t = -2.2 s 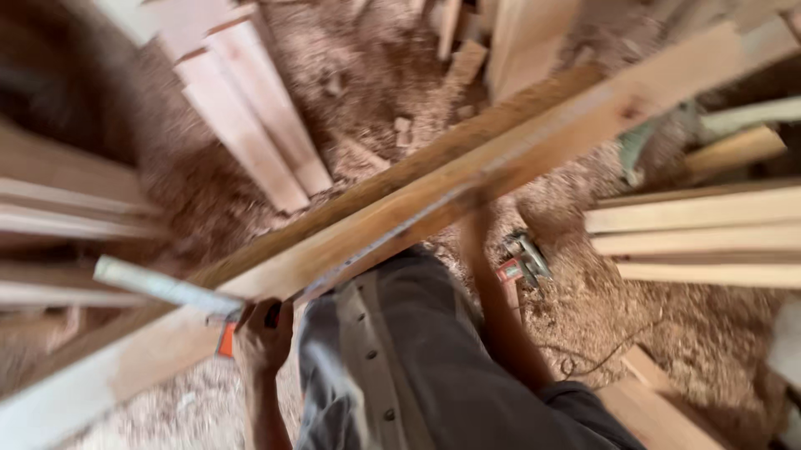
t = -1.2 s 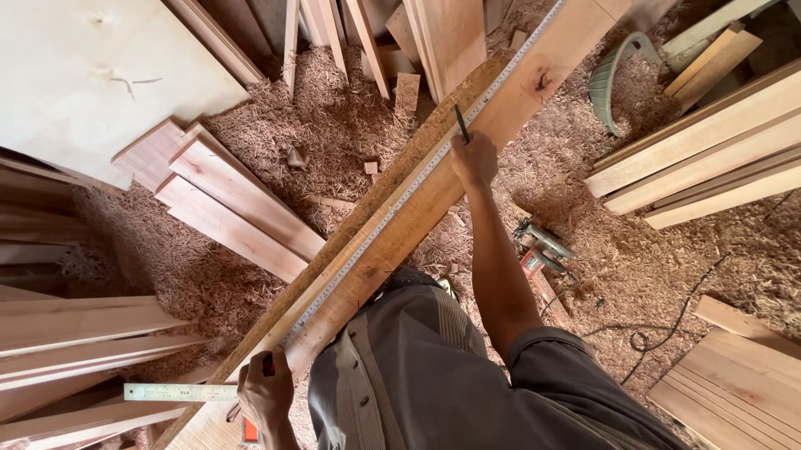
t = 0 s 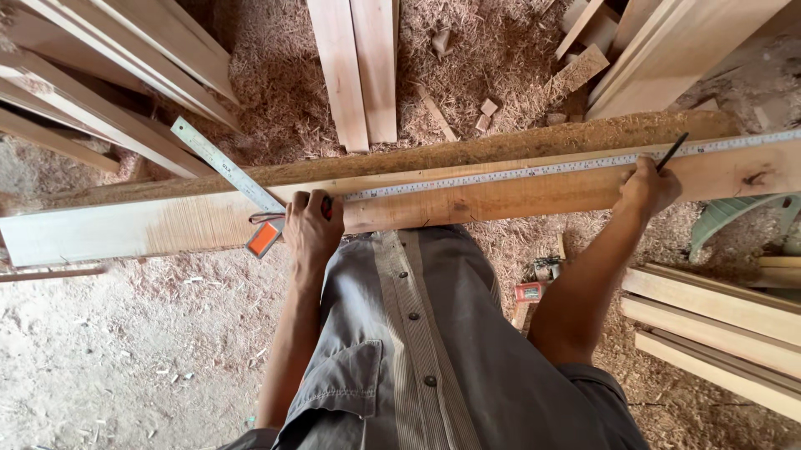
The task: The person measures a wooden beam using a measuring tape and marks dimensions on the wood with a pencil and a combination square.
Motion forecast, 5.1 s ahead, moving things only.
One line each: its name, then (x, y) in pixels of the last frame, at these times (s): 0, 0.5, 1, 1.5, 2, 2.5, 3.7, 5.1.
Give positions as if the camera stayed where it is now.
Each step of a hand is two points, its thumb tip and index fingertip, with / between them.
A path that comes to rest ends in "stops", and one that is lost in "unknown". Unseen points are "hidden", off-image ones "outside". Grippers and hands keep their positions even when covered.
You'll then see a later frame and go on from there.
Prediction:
tape measure with black case: (325, 206) (318, 198) stops
dark pencil: (670, 154) (668, 154) (651, 156) (650, 156) (659, 155) stops
left hand: (338, 199)/(327, 200) (330, 194)/(314, 195) (313, 192)/(306, 193) (313, 189)/(300, 192) (321, 193)/(311, 195) (322, 191)/(309, 193) (320, 189)/(306, 190) (316, 190)/(303, 189)
right hand: (644, 150)/(647, 164) (641, 149)/(639, 164) (642, 148)/(637, 165) (642, 152)/(632, 168) stops

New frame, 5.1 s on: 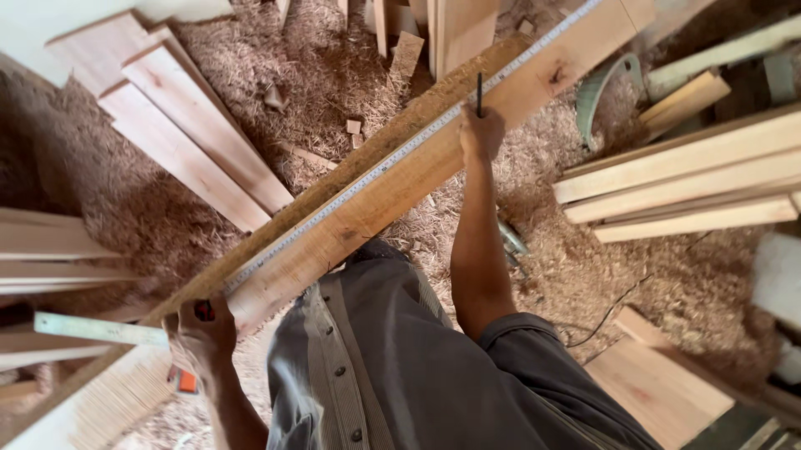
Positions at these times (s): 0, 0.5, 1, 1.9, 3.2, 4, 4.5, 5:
tape measure with black case: (205, 310) (210, 311) (202, 313) (199, 328) (282, 278) (309, 209) (299, 213) (308, 208)
left hand: (214, 297)/(201, 304) (211, 299)/(200, 309) (215, 295)/(205, 306) (222, 310)/(217, 312) (200, 310)/(213, 301) (48, 391)/(72, 381) (53, 393)/(73, 388) (55, 395)/(71, 395)
right hand: (462, 98)/(465, 117) (465, 102)/(462, 116) (459, 93)/(463, 111) (461, 96)/(462, 107) (304, 266)/(296, 248) (356, 165)/(351, 150) (340, 182)/(333, 169) (344, 182)/(339, 172)

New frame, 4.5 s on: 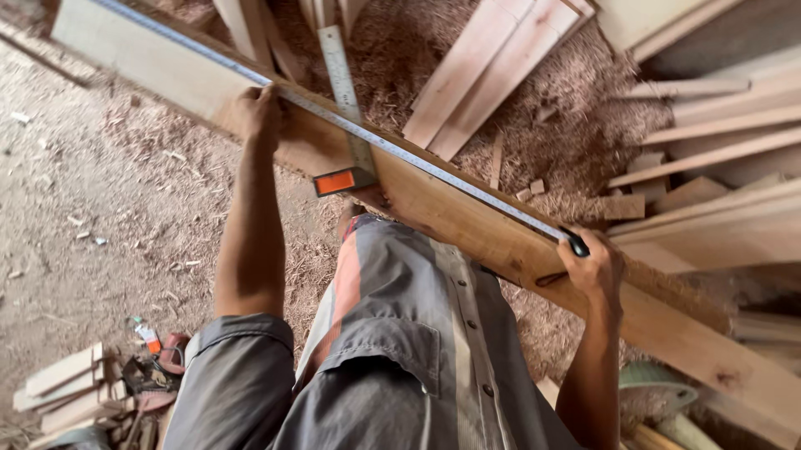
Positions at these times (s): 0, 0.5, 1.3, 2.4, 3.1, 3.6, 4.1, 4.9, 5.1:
tape measure with black case: (576, 243) (571, 244) (567, 245) (432, 258) (139, 106) outside outside stops
dark pencil: hidden hidden (275, 106) hidden (282, 136) (288, 168) (335, 171) (503, 258) (509, 251)
long planed wooden beam: (463, 219) (463, 219) (463, 219) (463, 219) (463, 219) (463, 219) (463, 219) (428, 226) (425, 225)
left hand: (274, 73)/(281, 85) (274, 75)/(278, 88) (261, 67)/(267, 79) (379, 243)/(386, 247) (129, 71)/(139, 80) outside (208, 58)/(198, 42) (348, 201)/(337, 165) (342, 192)/(333, 168)
right hand: (565, 240)/(572, 228) (559, 240)/(564, 231) (552, 243)/(557, 225) (427, 263)/(431, 241) (268, 133)/(275, 120) (283, 160)/(290, 159) (337, 180)/(346, 175) (495, 258)/(505, 256) (494, 260)/(518, 249)

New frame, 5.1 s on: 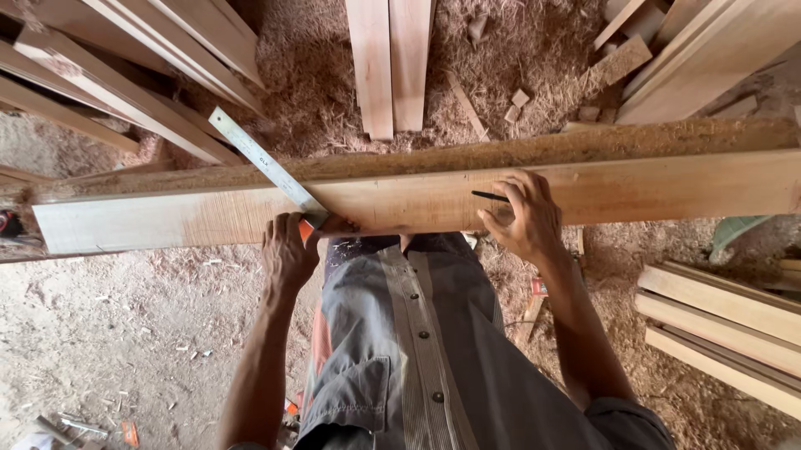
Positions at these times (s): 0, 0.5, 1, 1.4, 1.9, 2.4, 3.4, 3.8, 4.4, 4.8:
dark pencil: (493, 196) (481, 184) (508, 167) (533, 205) (556, 211) (496, 277) (432, 273) (482, 275) (535, 308) (542, 308)
metal square with orange handle: (282, 177) (304, 152) (360, 123) (361, 175) (353, 181) (410, 241) (408, 239) (410, 244) (495, 227) (494, 226)
long planed wooden beam: (425, 204) (420, 200) (441, 181) (447, 202) (427, 201) (437, 197) (435, 201) (438, 205) (472, 206) (474, 205)
left hand: (318, 232)/(299, 217) (347, 206)/(315, 188) (386, 181)/(360, 155) (393, 235)/(366, 215) (304, 166)/(303, 169) (399, 213)/(384, 187) (402, 217)/(388, 185) (402, 210)/(387, 184) (493, 200)/(482, 171) (488, 196)/(479, 170)
right hand: (484, 214)/(501, 189) (479, 244)/(492, 151) (518, 215)/(519, 147) (536, 225)/(543, 199) (536, 215)/(555, 205) (483, 267)/(477, 259) (420, 255)/(421, 244) (473, 261)/(472, 245) (533, 295)/(536, 278) (540, 296)/(541, 279)

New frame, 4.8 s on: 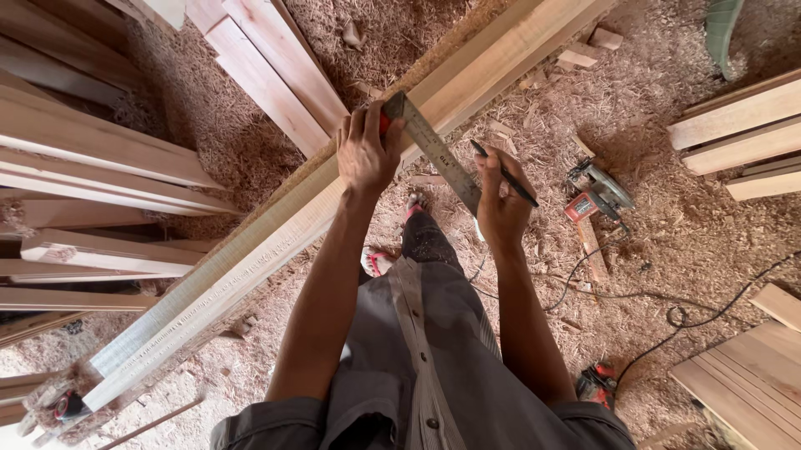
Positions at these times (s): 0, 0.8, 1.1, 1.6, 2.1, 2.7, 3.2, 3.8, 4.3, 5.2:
dark pencil: (504, 174) (462, 133) (461, 103) (418, 73) (332, 108) (327, 102) (335, 93) (313, 121) (320, 115) (395, 58)
metal square with orange handle: (433, 146) (426, 134) (429, 139) (193, 179) (198, 235) (210, 208) (216, 202) (218, 196) (225, 189) (233, 188)
long planed wooden beam: (394, 135) (390, 130) (385, 131) (338, 164) (360, 143) (382, 120) (392, 115) (380, 124) (376, 125) (389, 117)
left hand: (399, 119)/(380, 106) (399, 115)/(382, 106) (395, 113)/(379, 106) (251, 195)/(238, 204) (265, 178)/(257, 188) (261, 177)/(258, 186) (264, 177)/(264, 187) (263, 179)/(261, 185) (263, 176)/(265, 184) (269, 178)/(269, 188)
right hand: (491, 162)/(486, 150) (437, 121)/(435, 123) (437, 95)/(433, 91) (390, 95)/(388, 96) (343, 145)/(343, 144) (344, 139)/(352, 137) (351, 131)/(363, 129) (339, 146)/(349, 142) (348, 140)/(355, 138) (410, 89)/(414, 90)

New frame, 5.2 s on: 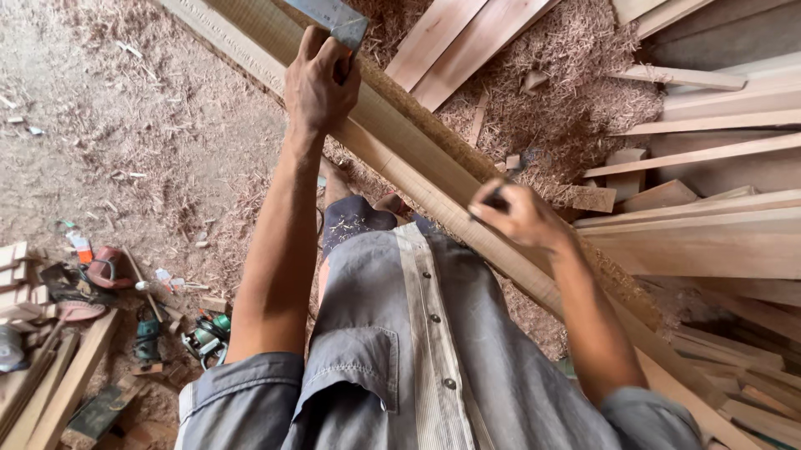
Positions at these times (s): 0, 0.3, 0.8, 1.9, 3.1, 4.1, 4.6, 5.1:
dark pencil: (502, 185) (414, 112) (410, 125) (419, 274) (383, 239) (365, 233) (442, 293) (510, 295)
metal square with orange handle: (328, 15) outside outside (333, 2) (336, 10) (339, 1) outside (357, 53)
long planed wooden beam: (444, 194) (442, 190) (442, 190) (383, 138) (388, 137) (383, 131) (394, 138) (409, 153)
left hand: (352, 59)/(340, 62) (354, 60)/(338, 67) (354, 67)/(340, 71) (308, 73)/(290, 54) (308, 73)/(289, 55) (305, 70)/(287, 52) (307, 73)/(291, 56) (288, 95)/(277, 70)
right hand: (475, 207)/(474, 208) (396, 148)/(401, 151) (394, 153)/(397, 155) (444, 248)/(442, 245) (413, 218)/(409, 215) (377, 200)/(381, 203) (465, 259)/(461, 258) (496, 268)/(500, 262)

